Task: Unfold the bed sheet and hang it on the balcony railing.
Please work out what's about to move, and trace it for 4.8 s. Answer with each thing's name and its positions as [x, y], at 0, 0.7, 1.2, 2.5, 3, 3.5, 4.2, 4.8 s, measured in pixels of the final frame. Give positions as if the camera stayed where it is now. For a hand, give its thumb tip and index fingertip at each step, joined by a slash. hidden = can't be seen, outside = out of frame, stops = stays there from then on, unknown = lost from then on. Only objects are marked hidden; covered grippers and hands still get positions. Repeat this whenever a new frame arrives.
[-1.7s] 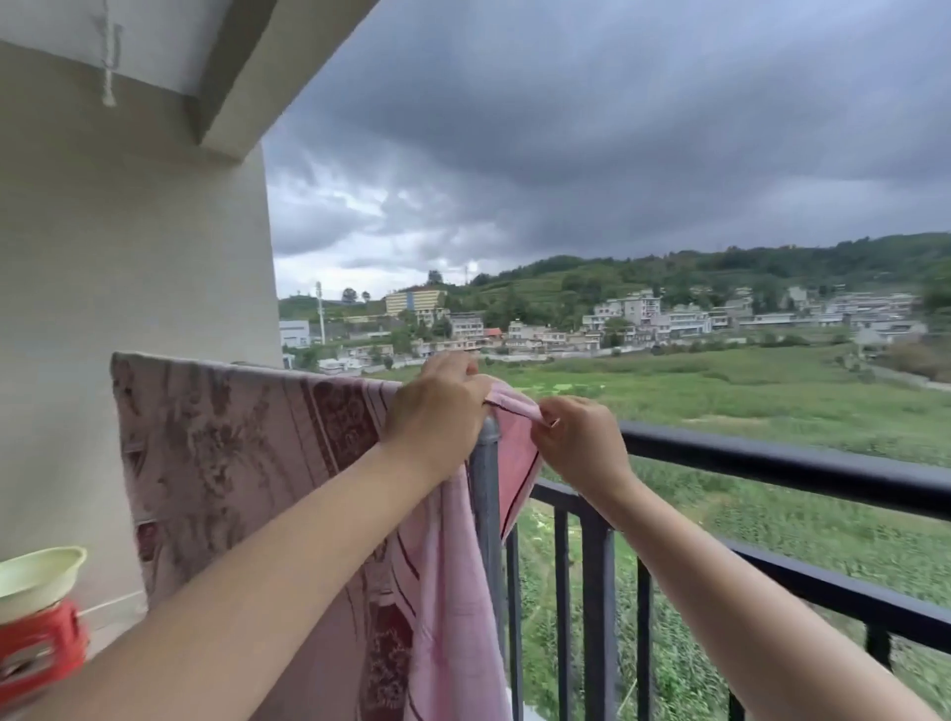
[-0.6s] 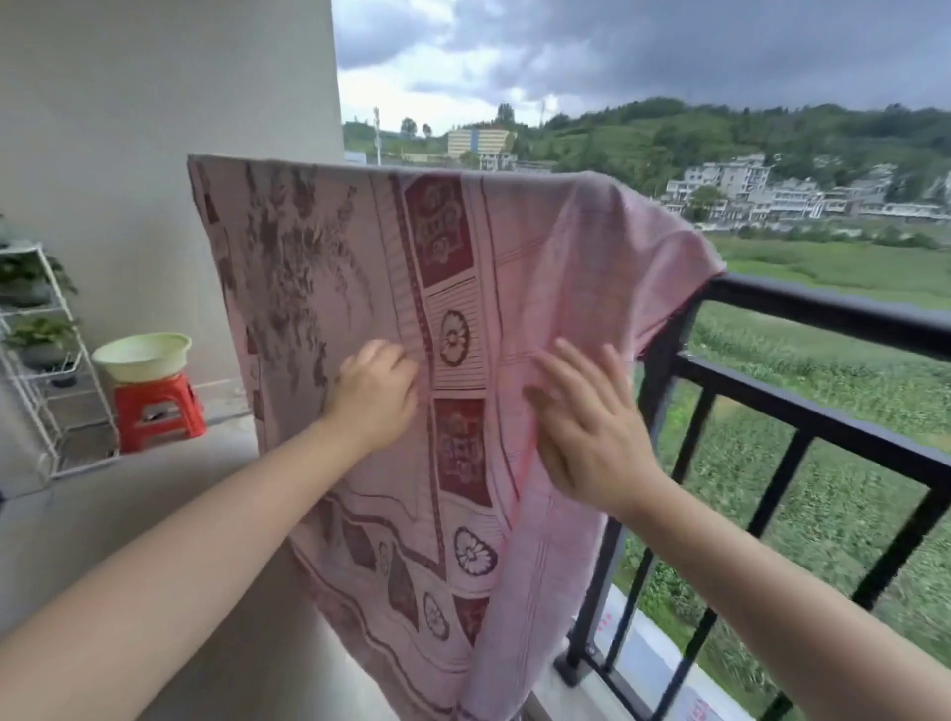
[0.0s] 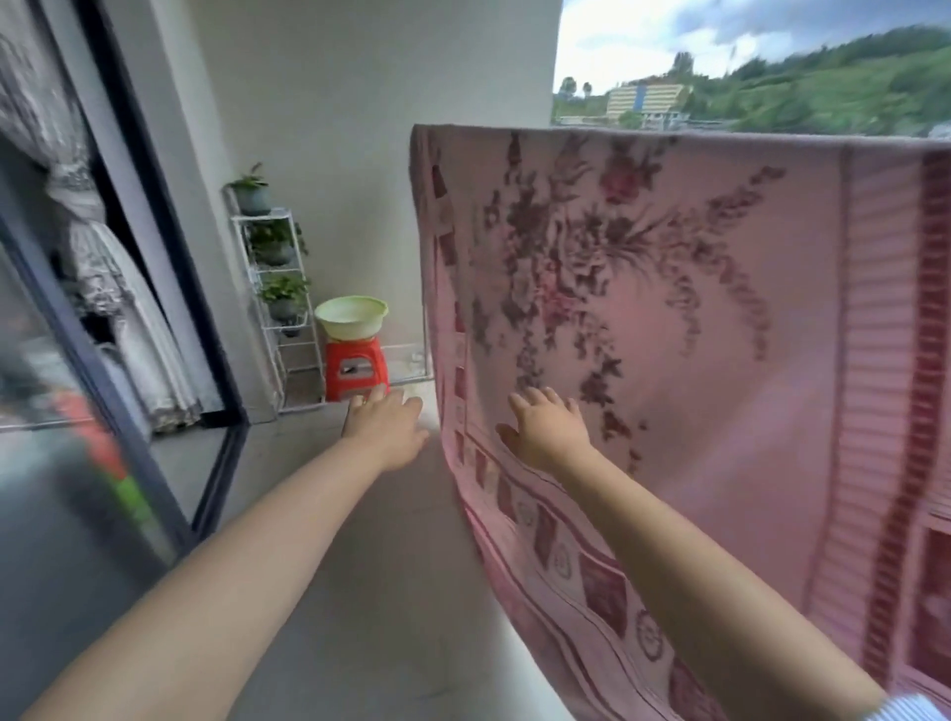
pink floral bed sheet: [669, 372] [669, 372] [669, 372] [426, 172] [402, 157] [440, 151] [416, 167] [440, 154]
left hand: [427, 423]/[417, 394] [371, 291]/[365, 282] [349, 250]/[346, 246] [406, 177]/[405, 178] [395, 114]/[395, 117] [431, 110]/[436, 111] [411, 153]/[409, 155] [429, 103]/[430, 102]
right hand: [500, 423]/[511, 393] [394, 294]/[404, 281] [372, 251]/[380, 245] [404, 189]/[423, 188] [409, 135]/[412, 139] [429, 120]/[440, 112] [419, 128]/[424, 129] [435, 107]/[445, 102]

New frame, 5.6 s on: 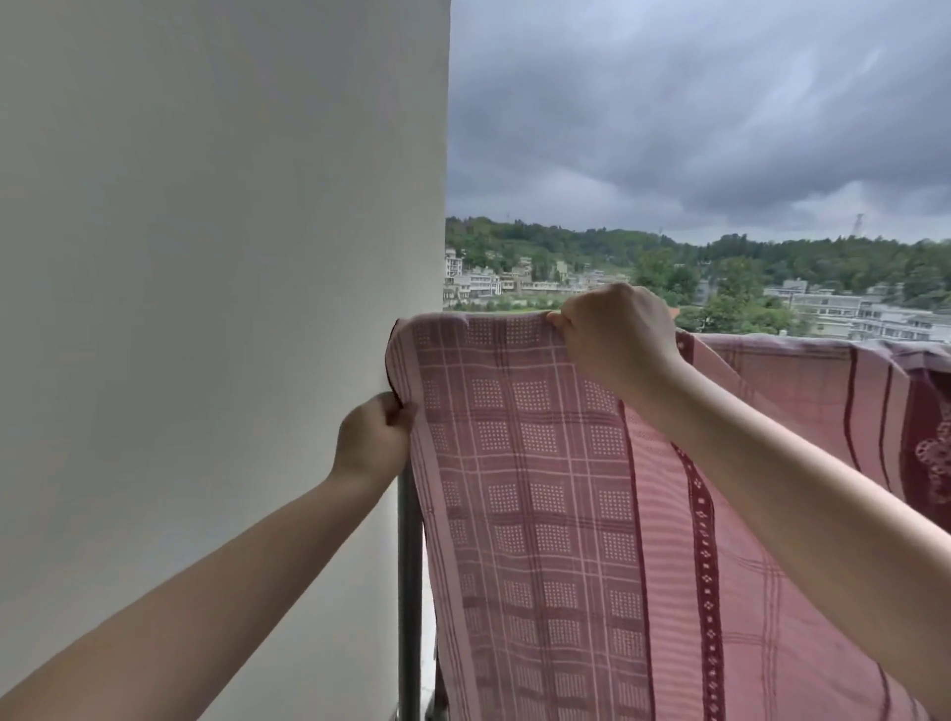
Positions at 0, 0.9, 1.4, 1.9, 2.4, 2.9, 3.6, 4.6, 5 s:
pink floral bed sheet: [654, 528] [669, 543] [667, 580] [670, 499] [663, 506] [634, 464] [767, 532] outside outside
left hand: [409, 398]/[418, 425] [386, 330]/[393, 358] [354, 365]/[365, 392] [422, 289]/[420, 295] [410, 374]/[403, 392] [378, 267]/[373, 286] [609, 341]/[565, 330] outside outside
right hand: [557, 301]/[586, 333] [536, 336]/[549, 336] [549, 307]/[564, 318] [557, 293]/[578, 308] [563, 312]/[580, 337] [543, 267]/[561, 285] [757, 335]/[750, 343] outside outside

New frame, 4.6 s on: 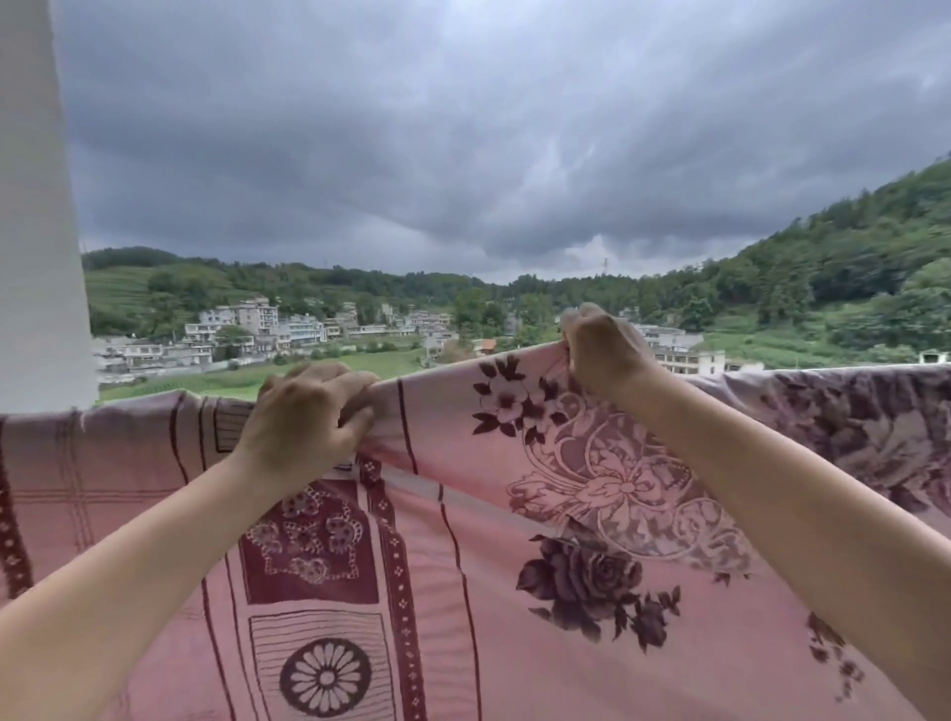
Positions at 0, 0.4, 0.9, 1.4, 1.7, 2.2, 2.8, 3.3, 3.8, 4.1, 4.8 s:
pink floral bed sheet: [490, 543] [468, 464] [518, 514] [803, 535] [885, 495] [884, 463] outside outside outside outside outside
left hand: [390, 405]/[366, 390] [363, 311]/[374, 321] [484, 387]/[462, 400] [744, 420]/[704, 363] [838, 385]/[804, 349] [783, 310]/[769, 320] outside outside outside outside outside
right hand: [581, 337]/[567, 340] [545, 286]/[540, 275] [616, 378]/[638, 396] [910, 421]/[895, 374] [929, 384]/[904, 352] [918, 294]/[910, 314] outside outside outside outside outside

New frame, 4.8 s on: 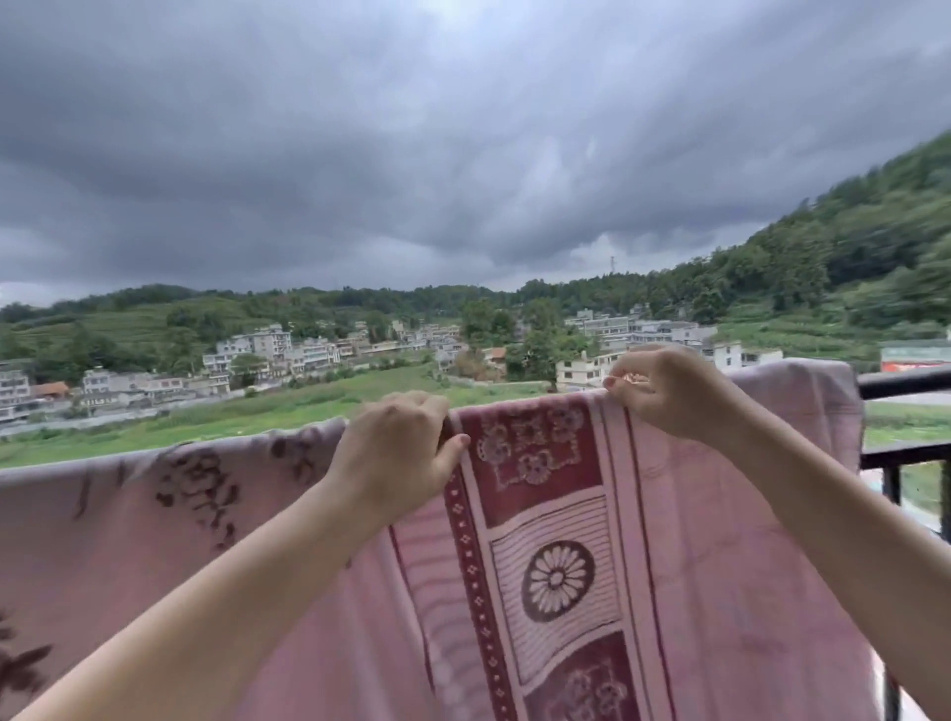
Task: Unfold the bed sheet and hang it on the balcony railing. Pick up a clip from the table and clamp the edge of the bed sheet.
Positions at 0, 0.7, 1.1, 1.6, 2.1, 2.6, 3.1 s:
pink floral bed sheet: [461, 565] [643, 612] [656, 603] [671, 609] [671, 609] hidden hidden
left hand: [467, 424]/[448, 420] [693, 365]/[681, 377] [771, 403]/[738, 371] outside/[936, 696] outside outside outside
right hand: [606, 378]/[609, 381] [858, 306]/[883, 335] [861, 402]/[844, 395] outside outside unknown

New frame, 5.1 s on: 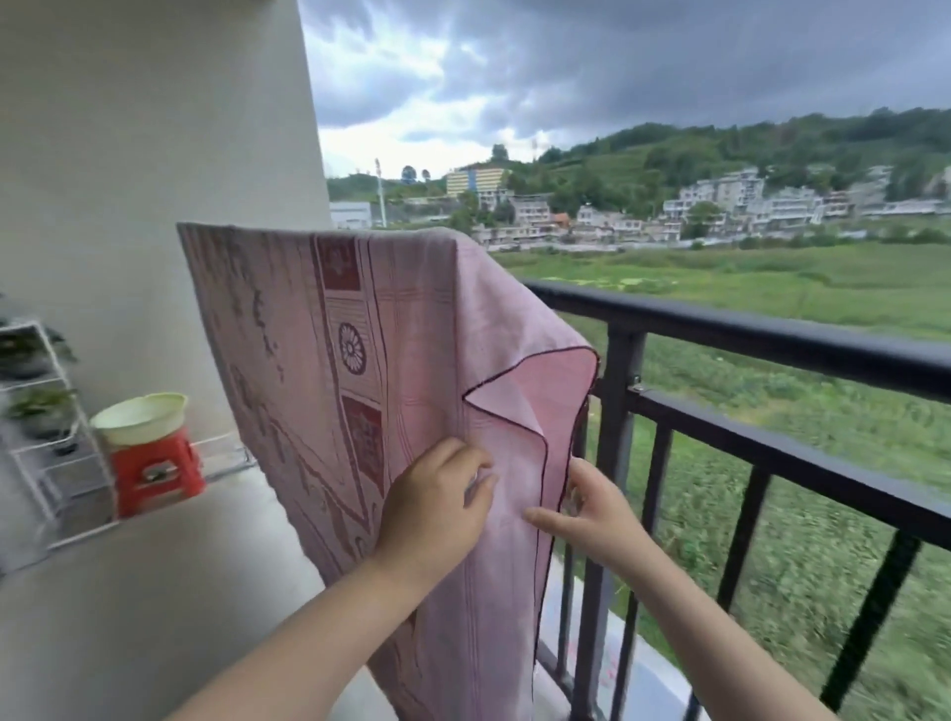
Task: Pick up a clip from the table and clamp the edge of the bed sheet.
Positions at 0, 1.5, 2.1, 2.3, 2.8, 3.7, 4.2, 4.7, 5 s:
pink floral bed sheet: [386, 401] [451, 500] [459, 502] [450, 510] [466, 504] [470, 536] [462, 535] [468, 547] [472, 541]
white plastic clip: [571, 502] [567, 571] [568, 559] [571, 555] [577, 546] [577, 601] [630, 586] [597, 538] [562, 520]
white plastic clip: [477, 485] hidden hidden hidden hidden [473, 447] hidden hidden hidden
left hand: [487, 472]/[486, 475] [505, 456]/[492, 483] [516, 427]/[529, 426] [516, 415]/[510, 426] [558, 413]/[548, 441] [478, 516]/[517, 514] [505, 468]/[512, 495] [505, 476]/[512, 504] [531, 480]/[529, 498]
right hand: [521, 505]/[534, 472] [547, 585]/[530, 552] [542, 568]/[538, 556] [521, 562]/[514, 557] [553, 534]/[548, 518] [576, 554]/[546, 539] [613, 591]/[605, 555] [623, 567]/[621, 547] [567, 538]/[578, 502]

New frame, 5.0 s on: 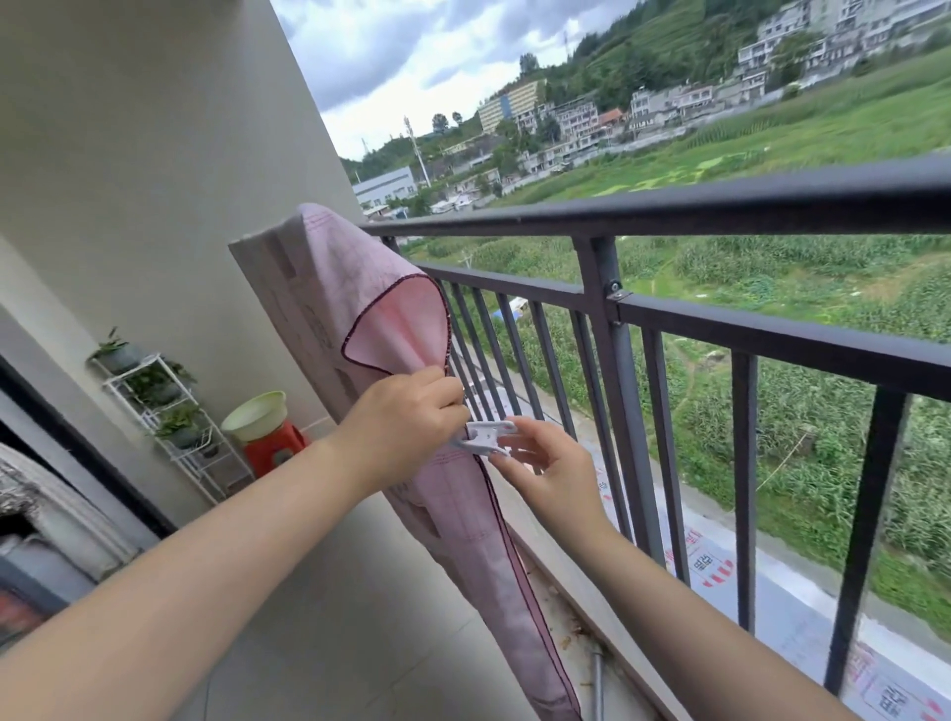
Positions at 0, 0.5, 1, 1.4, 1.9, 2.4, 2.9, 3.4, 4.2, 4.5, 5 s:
pink floral bed sheet: [431, 468] [406, 425] [406, 425] [406, 425] [406, 425] [415, 431] [414, 418] [399, 402] [441, 448] [440, 459] [421, 462]
white plastic clip: [487, 437] [454, 455] stops
white plastic clip: hidden [404, 545] [452, 554] [498, 559] [577, 596] [545, 552] [560, 637] [563, 656] [613, 655] [622, 657] [563, 641]
left hand: [431, 408]/[444, 424] [435, 494]/[424, 479] [460, 549]/[466, 552] [479, 560]/[494, 525] [452, 545]/[458, 542] [451, 535]/[457, 544] [522, 515]/[517, 525] [524, 524]/[504, 534] [531, 554]/[521, 574] [524, 555]/[521, 579] [495, 582]/[493, 603]
right hand: [487, 453]/[493, 419] [558, 459]/[546, 445] [531, 516]/[517, 508] [521, 558]/[514, 549] [567, 565]/[556, 565] [525, 546]/[534, 554] [535, 572]/[538, 576] [536, 592]/[541, 608] [600, 583]/[582, 598] [599, 588]/[604, 613] [578, 636]/[576, 632]

